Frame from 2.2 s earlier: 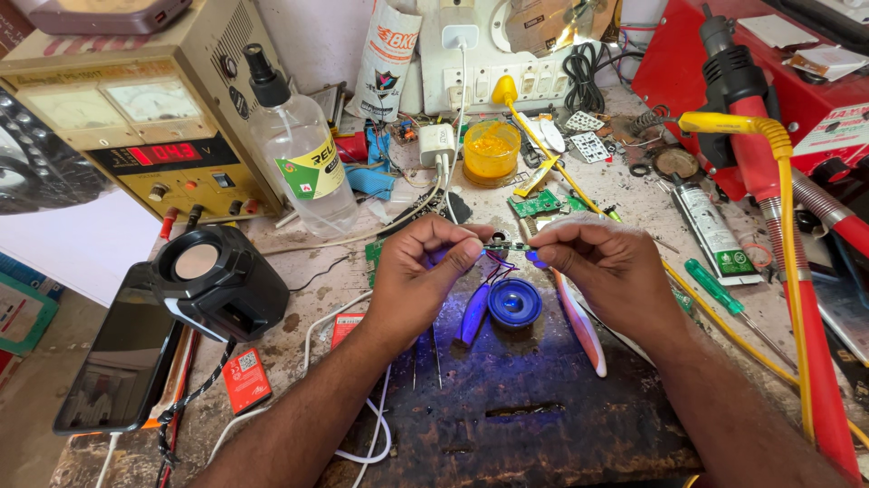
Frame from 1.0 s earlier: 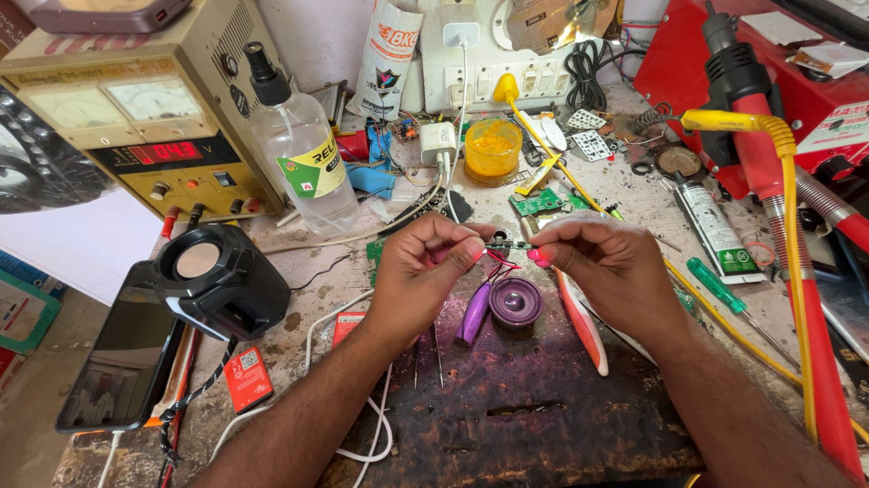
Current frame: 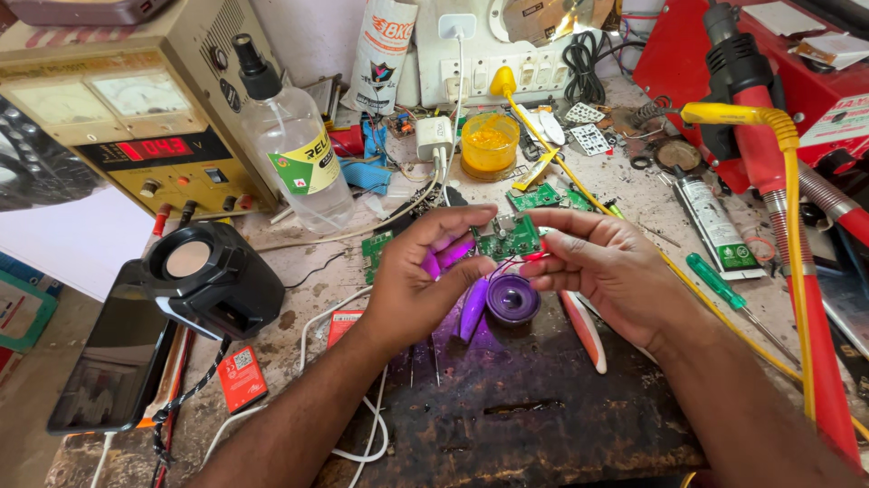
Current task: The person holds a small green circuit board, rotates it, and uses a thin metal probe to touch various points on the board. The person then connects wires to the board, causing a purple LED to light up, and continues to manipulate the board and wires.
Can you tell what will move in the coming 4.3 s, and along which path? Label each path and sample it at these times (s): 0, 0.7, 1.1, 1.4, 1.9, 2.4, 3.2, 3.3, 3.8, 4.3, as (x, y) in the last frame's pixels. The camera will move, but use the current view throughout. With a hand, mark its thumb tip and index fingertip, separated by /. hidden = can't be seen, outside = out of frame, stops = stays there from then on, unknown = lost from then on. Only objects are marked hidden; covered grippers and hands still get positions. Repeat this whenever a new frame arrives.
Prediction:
left hand: (484, 269)/(483, 217) (496, 277)/(493, 209) (496, 274)/(486, 203) (488, 269)/(474, 192) stops
right hand: (554, 233)/(530, 222) (549, 247)/(538, 229) (548, 245)/(541, 227) (544, 251)/(532, 206) stops

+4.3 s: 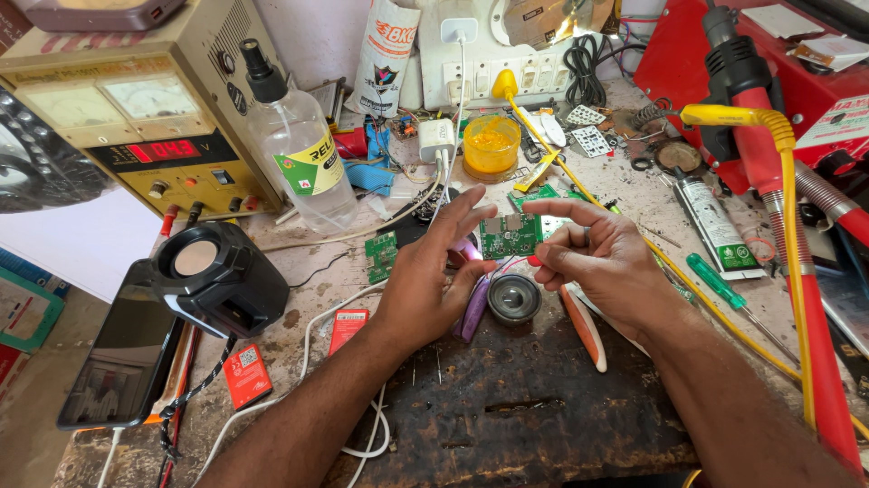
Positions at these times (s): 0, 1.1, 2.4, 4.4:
small green circuit board with LEDs: (509, 236) (478, 241) (517, 246) (516, 252)
purple cylindrical battery: (472, 310) (500, 335) stops
left hand: (492, 268)/(474, 185) (451, 224)/(464, 241) (492, 275)/(499, 250) (490, 278)/(494, 266)
right hand: (542, 253)/(527, 212) (533, 332)/(501, 246) (556, 235)/(532, 231) unknown

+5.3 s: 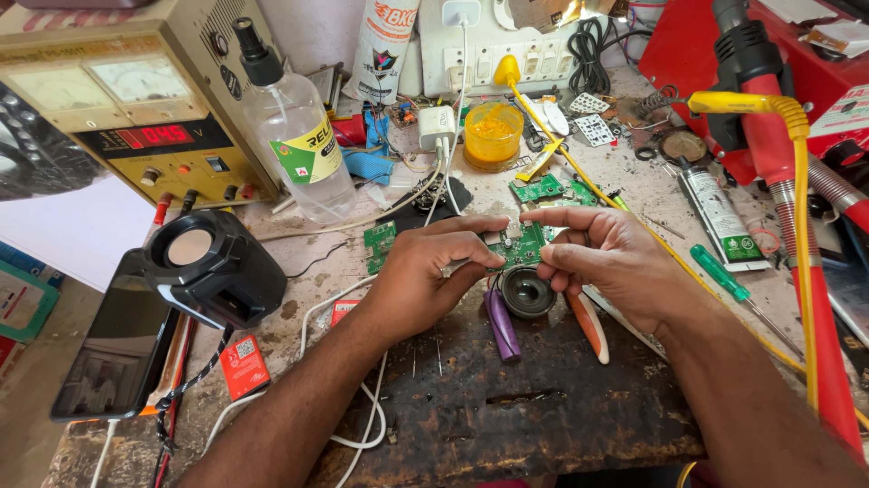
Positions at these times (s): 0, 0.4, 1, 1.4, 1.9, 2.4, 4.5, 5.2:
left hand: (489, 270)/(494, 260) (489, 271)/(494, 260) (492, 271)/(493, 260) (489, 271)/(493, 261) (492, 269)/(493, 260) (490, 268)/(493, 260) (482, 271)/(483, 181) (500, 274)/(484, 180)

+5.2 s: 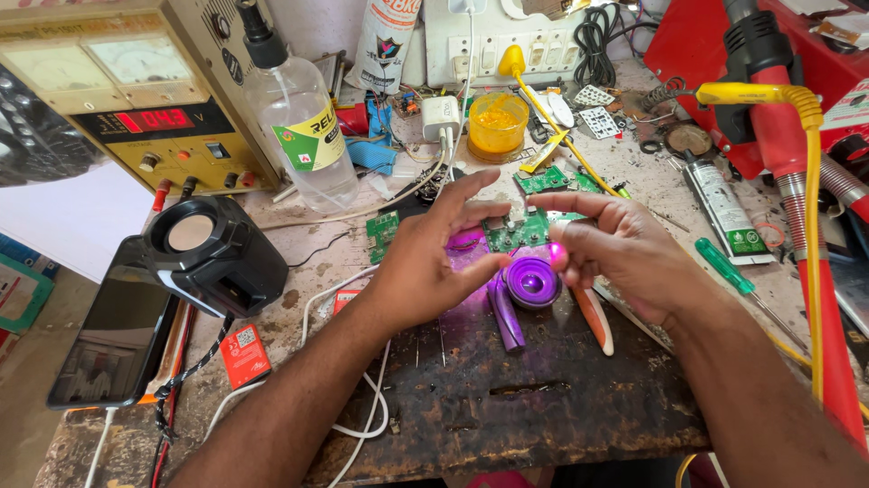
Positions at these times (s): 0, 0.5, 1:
small green circuit board with LEDs: (517, 233) (496, 229) (498, 232)
left hand: (506, 265)/(491, 169) (483, 232)/(493, 213) (485, 242)/(497, 217)
right hand: (560, 232)/(539, 208) (621, 181)/(606, 170) unknown

